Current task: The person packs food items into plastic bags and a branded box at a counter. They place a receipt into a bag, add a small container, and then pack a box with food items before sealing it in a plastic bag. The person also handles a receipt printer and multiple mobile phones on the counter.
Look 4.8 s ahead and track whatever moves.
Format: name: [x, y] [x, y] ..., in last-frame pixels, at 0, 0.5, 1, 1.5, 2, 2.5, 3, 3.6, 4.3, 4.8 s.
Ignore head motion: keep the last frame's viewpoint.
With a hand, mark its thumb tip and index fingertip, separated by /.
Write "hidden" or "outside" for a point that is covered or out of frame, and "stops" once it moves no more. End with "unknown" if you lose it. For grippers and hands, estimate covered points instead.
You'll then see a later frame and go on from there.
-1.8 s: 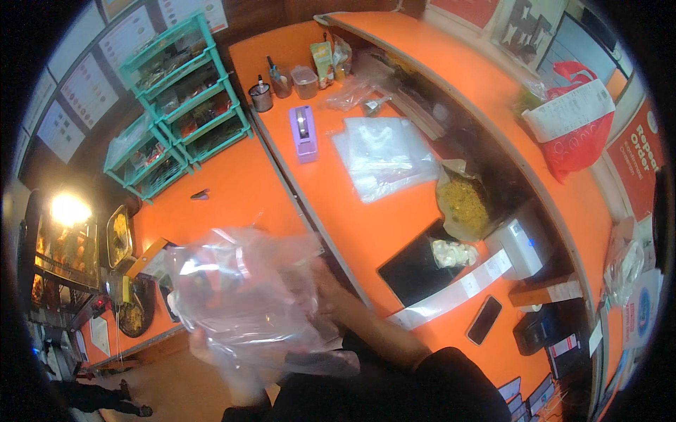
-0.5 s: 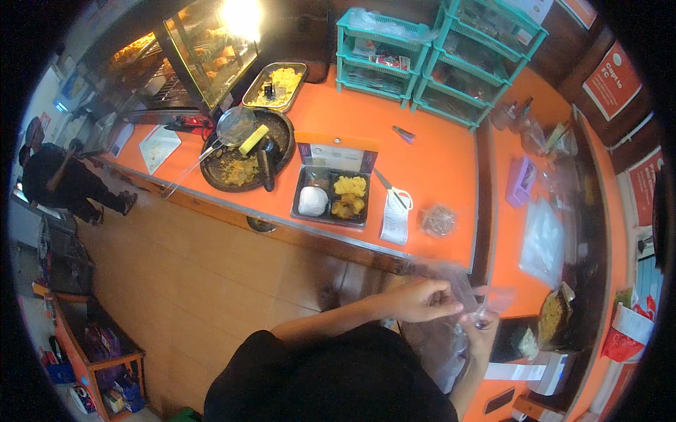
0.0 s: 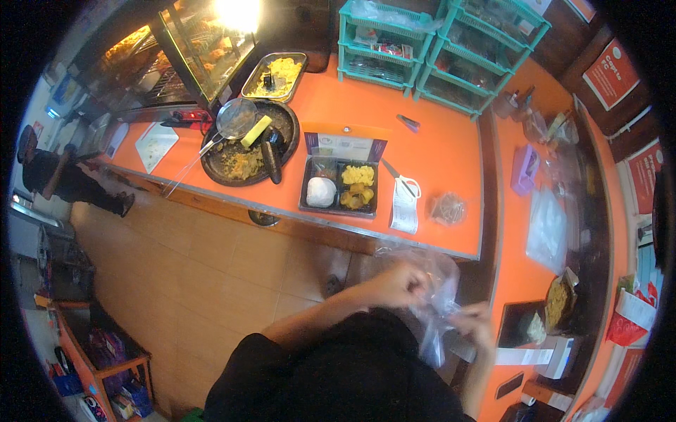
large clear plastic carrier bag: [428, 295] [403, 281] [431, 266] [445, 282] [442, 274] [484, 182] [532, 102] [445, 81] [385, 136] [389, 119]
left hand: [418, 298]/[408, 291] [389, 289]/[394, 279] [396, 284]/[400, 263] [387, 283]/[395, 267] [408, 283]/[418, 259] [443, 198]/[448, 172] [440, 60]/[452, 43] [390, 71]/[402, 36] [346, 148]/[351, 136] [344, 126]/[350, 117]
right hand: [455, 320]/[454, 320] [449, 294]/[453, 296] [442, 285]/[445, 286] [498, 291]/[501, 293] [488, 263]/[503, 268] [540, 193]/[552, 175] [571, 129]/[587, 118] [487, 109]/[494, 96] [415, 90]/[415, 82] [367, 13]/[370, 13]

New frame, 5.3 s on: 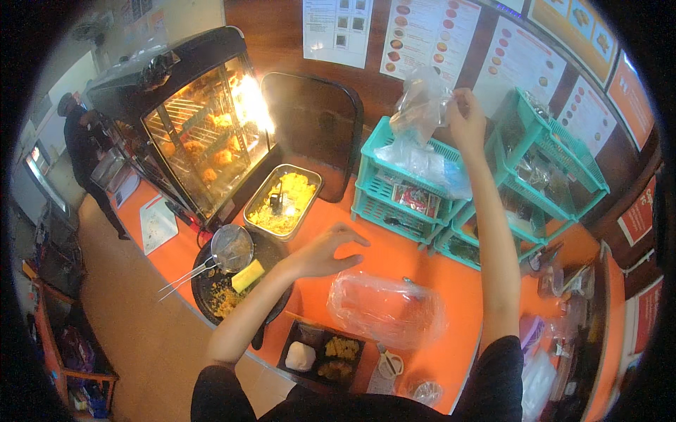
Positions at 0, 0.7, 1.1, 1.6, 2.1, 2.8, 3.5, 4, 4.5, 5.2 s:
orange Mang Katsu meal box: [322, 353] [322, 353] [322, 353] [322, 353] [327, 354] [343, 351] [313, 371] [307, 386] [314, 376] [311, 359]
small clear plastic glove: [423, 103] [477, 141] [415, 284] [396, 303] [405, 308] stops
left hand: [362, 259]/[368, 239] [411, 142]/[404, 133] [419, 150]/[405, 145] [375, 217]/[368, 212] [295, 358]/[284, 345] [289, 346]/[290, 321] outside/[308, 411] [284, 419]/[273, 406] [268, 351]/[270, 355] [259, 328]/[266, 329]
right hand: [450, 100]/[451, 97] [500, 174]/[500, 168] [421, 317]/[421, 309] [402, 326]/[399, 313] [376, 336]/[379, 332] [412, 365]/[398, 353] [349, 414]/[350, 406] [361, 415]/[368, 398] [342, 345]/[354, 347] [334, 323]/[346, 323]

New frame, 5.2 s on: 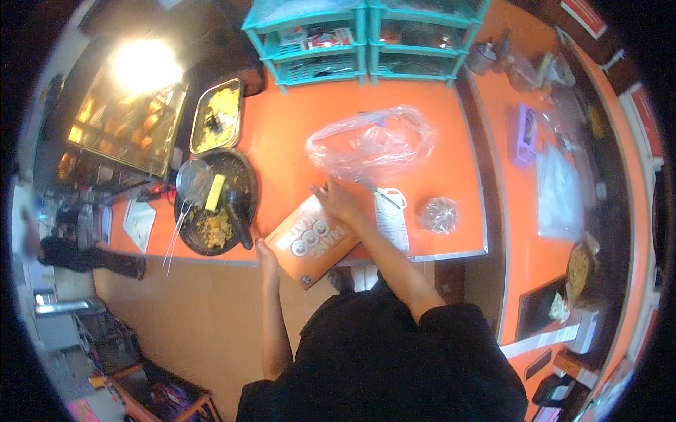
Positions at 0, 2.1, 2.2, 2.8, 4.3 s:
orange Mang Katsu meal box: [314, 238] [328, 267] [342, 263] [374, 248] [368, 282]
left hand: [257, 239]/[267, 238] [260, 243]/[281, 236] [273, 234]/[293, 230] [325, 215]/[331, 213] [332, 230]/[345, 225]
right hand: [312, 187]/[328, 185] [337, 206]/[344, 204] [362, 201]/[365, 194] [536, 156]/[530, 157] [434, 288]/[414, 270]

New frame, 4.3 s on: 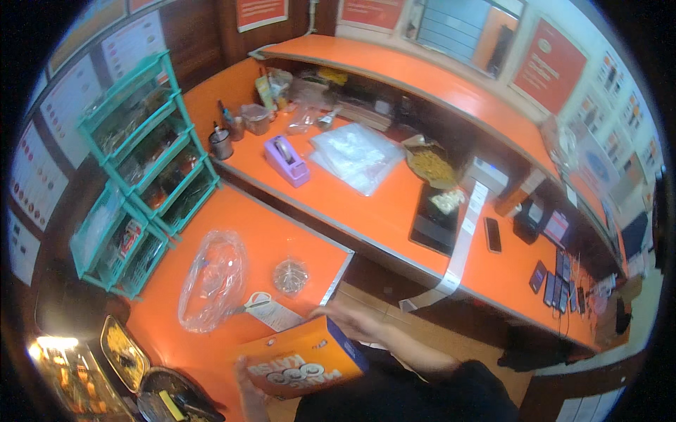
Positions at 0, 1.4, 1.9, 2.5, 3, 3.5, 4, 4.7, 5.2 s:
orange Mang Katsu meal box: [299, 363] [441, 290] [442, 286] [341, 364] [308, 387] [313, 368] [314, 366] [298, 356] [225, 327]
left hand: [243, 360]/[250, 348] [442, 249]/[428, 261] [450, 242]/[435, 255] [294, 332]/[305, 353] [250, 379]/[270, 401] [258, 368]/[279, 386] [262, 365]/[283, 382] [235, 353]/[235, 348] [177, 325]/[194, 317]
right hand: [327, 323]/[309, 327] [525, 282]/[540, 283] [543, 277]/[554, 278] [367, 256]/[374, 251] [296, 164]/[305, 166] [310, 170]/[312, 169] [289, 247]/[290, 251] [292, 343]/[281, 347] [477, 211]/[482, 205]

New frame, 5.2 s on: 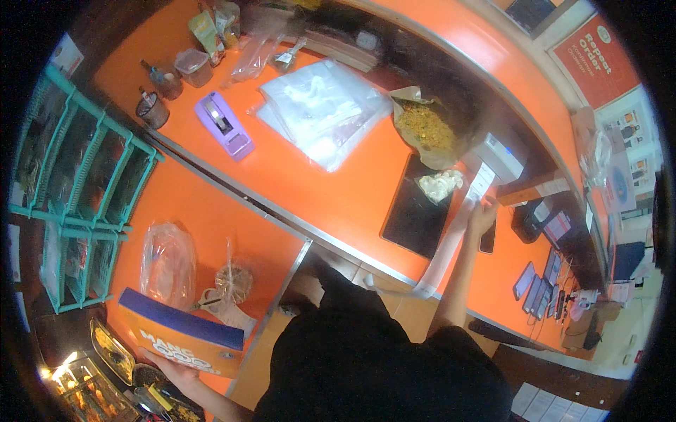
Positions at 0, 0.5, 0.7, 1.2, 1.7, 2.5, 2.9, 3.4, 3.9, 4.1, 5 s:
large clear plastic carrier bag: [168, 264] [168, 264] [168, 264] [168, 264] [168, 264] [168, 295] [174, 293] [165, 308] [166, 302] [167, 303] [107, 322]
orange Mang Katsu meal box: [182, 335] [186, 315] [187, 315] [195, 313] [186, 354] [170, 268] [168, 297] [162, 314] [165, 310] [167, 308] [142, 322]
small white sticker label: [483, 187] [488, 187] [493, 188] [494, 195] [211, 341] [154, 319] stops
left hand: [139, 351]/[153, 329] [142, 332]/[158, 311] [144, 334]/[159, 312] [165, 359]/[169, 327] [192, 397]/[185, 363] [180, 303]/[164, 309] [196, 338]/[165, 331] [180, 347]/[157, 348] [177, 343]/[156, 348] [159, 336]/[154, 342] [125, 400]/[116, 393]
right hand: [476, 198]/[483, 191] [488, 195]/[493, 189] [494, 191]/[497, 189] [487, 177]/[487, 175] [197, 364]/[184, 341] [165, 249]/[172, 223] [164, 278]/[170, 255] [167, 294]/[163, 267] [161, 263]/[155, 252] [166, 260]/[159, 255] [138, 82]/[141, 76]

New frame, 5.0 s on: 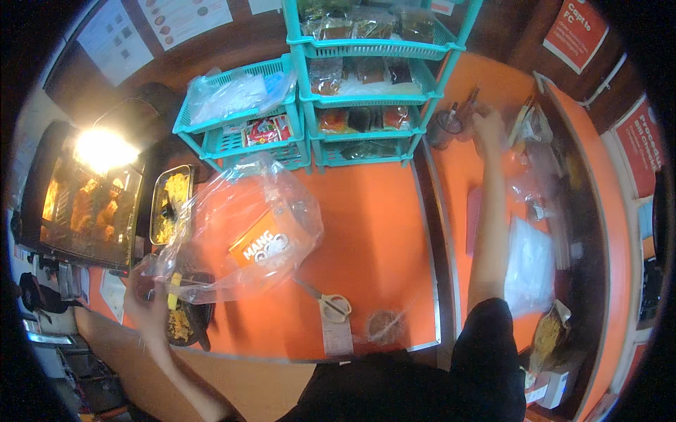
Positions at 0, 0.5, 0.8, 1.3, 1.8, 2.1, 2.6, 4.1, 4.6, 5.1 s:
large clear plastic carrier bag: [243, 230] [245, 235] [237, 255] [232, 255] [233, 257] [233, 255] [234, 252] [234, 251] [234, 255] [230, 249]
left hand: [156, 284]/[152, 266] [132, 296]/[141, 279] [146, 286]/[142, 267] [143, 306]/[143, 289] [148, 307]/[149, 294] [145, 306]/[147, 297] [138, 308]/[142, 299] [133, 308]/[136, 300] [132, 315]/[132, 303] [140, 310]/[120, 300]
right hand: [471, 107]/[472, 103] [477, 89]/[486, 91] [506, 74]/[513, 72] [504, 91]/[514, 93] [504, 94]/[509, 92] [501, 94]/[507, 96] [498, 90]/[504, 100] [498, 94]/[497, 84] [504, 88]/[502, 80] [516, 67]/[503, 63]

